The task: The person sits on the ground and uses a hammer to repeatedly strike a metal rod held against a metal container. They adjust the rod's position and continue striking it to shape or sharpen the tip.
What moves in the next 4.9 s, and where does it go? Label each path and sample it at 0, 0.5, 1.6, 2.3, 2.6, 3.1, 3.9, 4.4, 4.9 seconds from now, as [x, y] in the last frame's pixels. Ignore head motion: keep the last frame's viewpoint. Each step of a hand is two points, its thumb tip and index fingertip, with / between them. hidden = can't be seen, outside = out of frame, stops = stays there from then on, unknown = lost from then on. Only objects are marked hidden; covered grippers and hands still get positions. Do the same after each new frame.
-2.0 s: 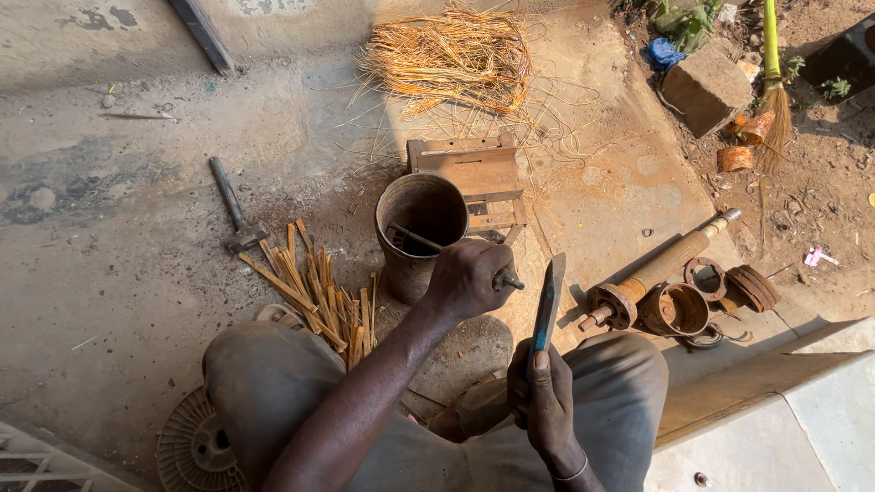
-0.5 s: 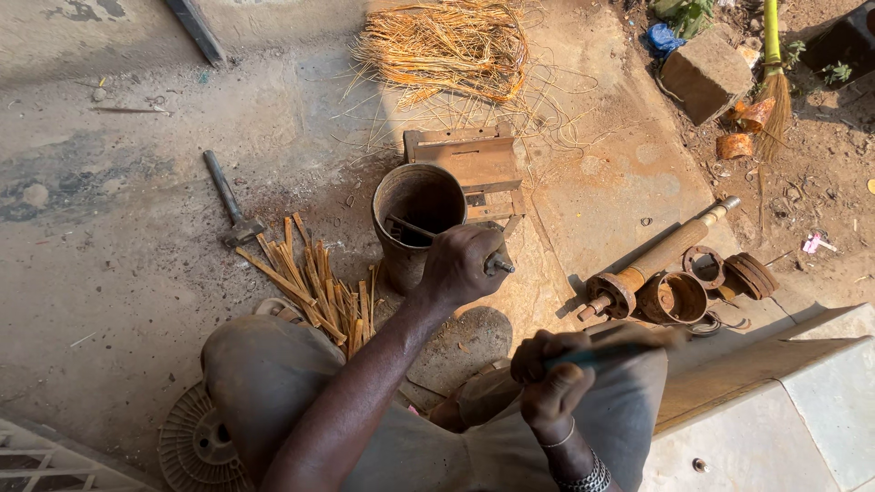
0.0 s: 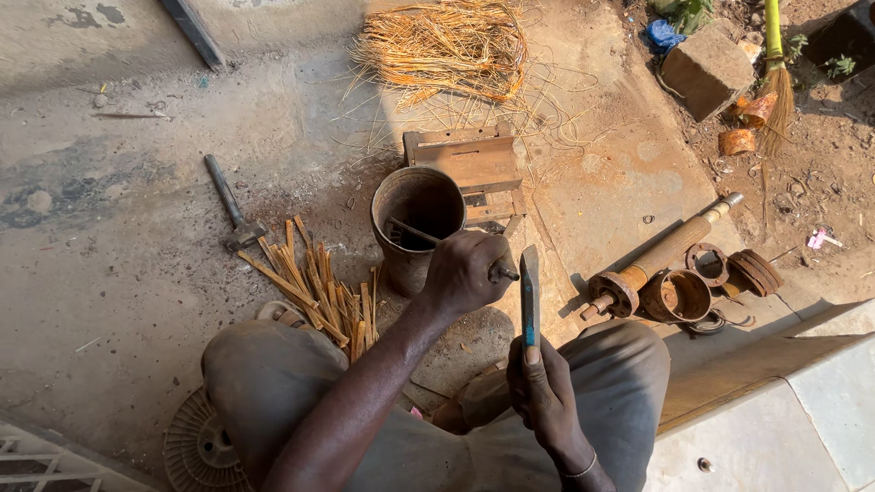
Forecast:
blue flat steel chisel: [530, 317] [537, 319] [591, 307] [548, 286] [568, 293] [532, 277] [534, 286] [563, 284] [557, 282]
long screwdriver with wooden handle: [455, 249] [457, 250] [465, 242] [463, 234] [464, 238] [461, 235] [524, 332] [547, 326] [542, 322]
left hand: [509, 263]/[497, 266] [513, 260]/[502, 265] [524, 250]/[511, 249] [517, 237]/[506, 238] [520, 245]/[508, 248] [511, 241]/[500, 245] [538, 440]/[563, 404] [392, 250]/[356, 207] [379, 220]/[380, 171]
right hand: [534, 347]/[513, 365] [543, 351]/[523, 373] [591, 341]/[557, 338] [552, 316]/[535, 327] [571, 330]/[543, 332] [549, 308]/[529, 311] [521, 316]/[513, 293] [549, 304]/[543, 278] [542, 300]/[538, 275]

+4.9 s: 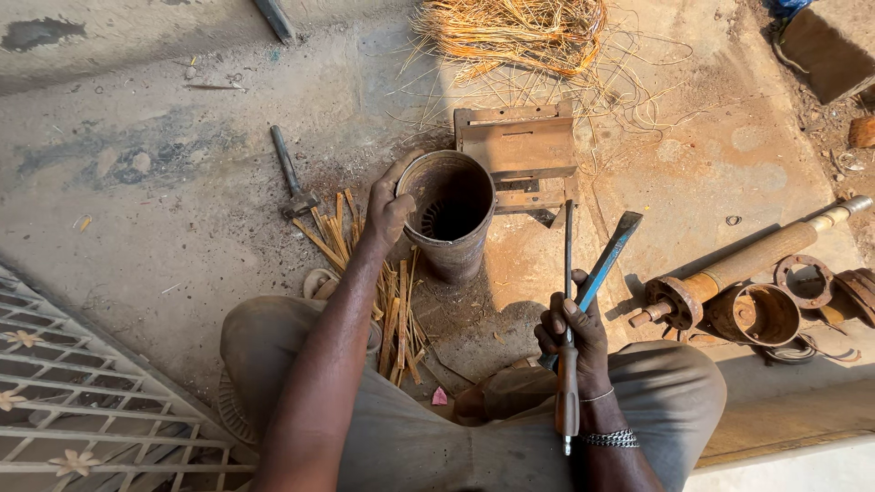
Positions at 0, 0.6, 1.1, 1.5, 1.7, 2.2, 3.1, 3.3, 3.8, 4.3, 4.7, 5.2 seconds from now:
blue flat steel chisel: [591, 287] [578, 278] [566, 272] [578, 279] [564, 293] [559, 290] [545, 327] [593, 396] [565, 342] [559, 345] [532, 347] [540, 331]
long screwdriver with wooden handle: [567, 328] [558, 323] [551, 328] [516, 275] [489, 247] [472, 245] stops
left hand: [410, 202]/[415, 151] [413, 183]/[398, 145] [572, 406]/[610, 419] [562, 358]/[604, 345] [532, 306]/[569, 280] [522, 289]/[501, 275] [533, 267]/[496, 271] [531, 264]/[498, 274] [533, 262]/[505, 275] [535, 267]/[503, 274] [528, 264]/[503, 273] [525, 264]/[503, 269]
right hand: [569, 304]/[570, 276] [559, 299]/[557, 273] [556, 296]/[543, 287] [580, 292]/[560, 295] [566, 291]/[547, 288] [552, 291]/[545, 297] [537, 353]/[530, 331] [567, 412]/[552, 368] [556, 369]/[535, 372] [551, 368]/[533, 373] [500, 362]/[508, 357] [535, 357]/[519, 366]

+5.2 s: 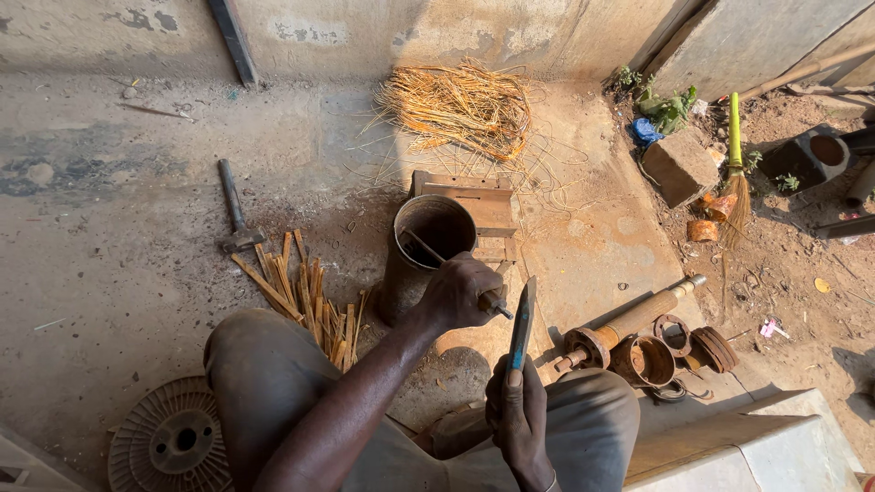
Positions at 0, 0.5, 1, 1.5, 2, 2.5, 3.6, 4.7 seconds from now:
blue flat steel chisel: [518, 348] [511, 353] [526, 374] [532, 375] [523, 364] [548, 391] [552, 362] [518, 356]
right hand: [517, 368]/[497, 382] [505, 372]/[493, 380] [518, 387]/[502, 402] [533, 392]/[505, 397] [519, 383]/[499, 399] [515, 370]/[498, 373] [552, 381]/[518, 383] [513, 376]/[492, 379]

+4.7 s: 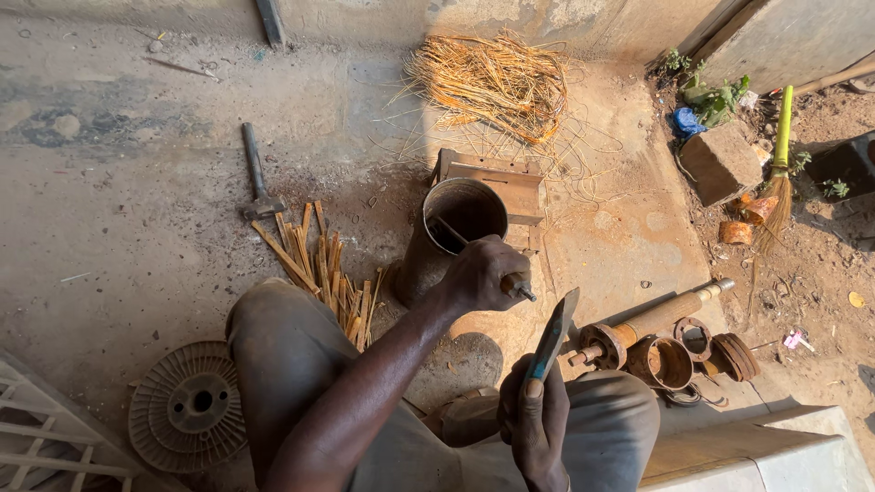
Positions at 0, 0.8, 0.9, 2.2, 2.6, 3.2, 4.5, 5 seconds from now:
blue flat steel chisel: [543, 358] [554, 349] [548, 347] [517, 333] [551, 348] [535, 342] [627, 375] [536, 342]
right hand: [537, 378]/[513, 378] [542, 376]/[568, 339] [541, 373]/[566, 333] [513, 354]/[551, 316] [548, 372]/[579, 329] [527, 370]/[551, 328] [595, 375]/[651, 338] [529, 370]/[554, 328]

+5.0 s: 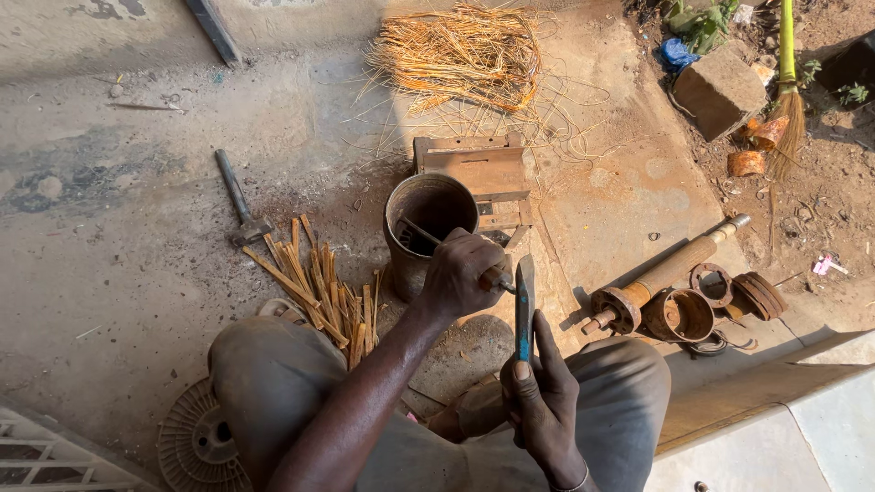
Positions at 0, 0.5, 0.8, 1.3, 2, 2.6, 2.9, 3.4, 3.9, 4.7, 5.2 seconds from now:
blue flat steel chisel: [524, 331] [531, 314] [550, 330] [602, 325] [555, 287] [580, 278] [565, 286] [498, 288] [517, 297] stops
long screwdriver with wooden handle: [459, 254] [456, 250] [467, 254] [469, 253] [466, 239] [468, 240] [465, 239] [486, 346] [374, 238] [367, 211] [490, 285]
left hand: [513, 267]/[492, 273] [512, 258]/[488, 259] [521, 271]/[512, 257] [524, 275]/[523, 253] [524, 246]/[507, 241] [515, 237]/[500, 235] [510, 236]/[496, 237] [546, 376]/[522, 392] [398, 228]/[380, 239] [390, 217]/[374, 220] [571, 334]/[563, 315]
right hand: [519, 362]/[542, 312] [527, 340]/[551, 290] [545, 358]/[568, 309] [594, 351]/[629, 299] [559, 317]/[572, 262] [565, 306]/[584, 251] [557, 309]/[556, 274] [500, 296]/[485, 290] [527, 283]/[505, 285] [535, 285]/[510, 287] [522, 292]/[504, 291]

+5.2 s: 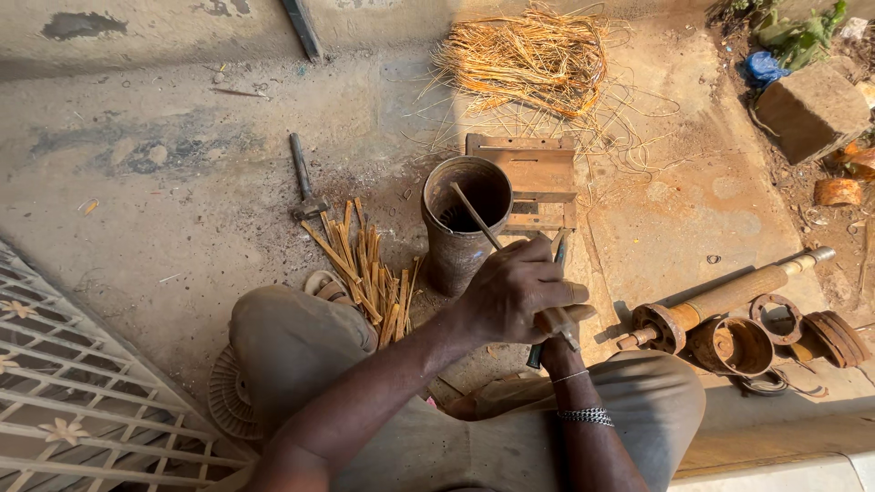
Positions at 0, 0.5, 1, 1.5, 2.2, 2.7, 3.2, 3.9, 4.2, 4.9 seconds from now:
blue flat steel chisel: [550, 298] [540, 326] [590, 306] [598, 336] [588, 331] [548, 287] [550, 313] [540, 291] [564, 306] [578, 318]
long screwdriver with wooden handle: [511, 262] [487, 233] [480, 220] [485, 228] [487, 228] [489, 230] [484, 228] [488, 226] [488, 229] [491, 235]
left hand: [587, 319]/[580, 300] [546, 285]/[519, 263] [549, 248]/[513, 240] [551, 256]/[523, 252] [551, 246]/[518, 252] [549, 245]/[514, 251] [543, 245]/[513, 250] [543, 245]/[520, 248] [550, 251]/[524, 253] [553, 258]/[524, 264]
right hand: [554, 291]/[537, 288] [553, 304]/[534, 307] [603, 307]/[579, 283] [578, 359]/[641, 311] [571, 353]/[621, 306] [536, 316]/[565, 271] [548, 332]/[591, 291] [533, 313]/[563, 270] [558, 338]/[590, 291] [565, 342]/[603, 293]

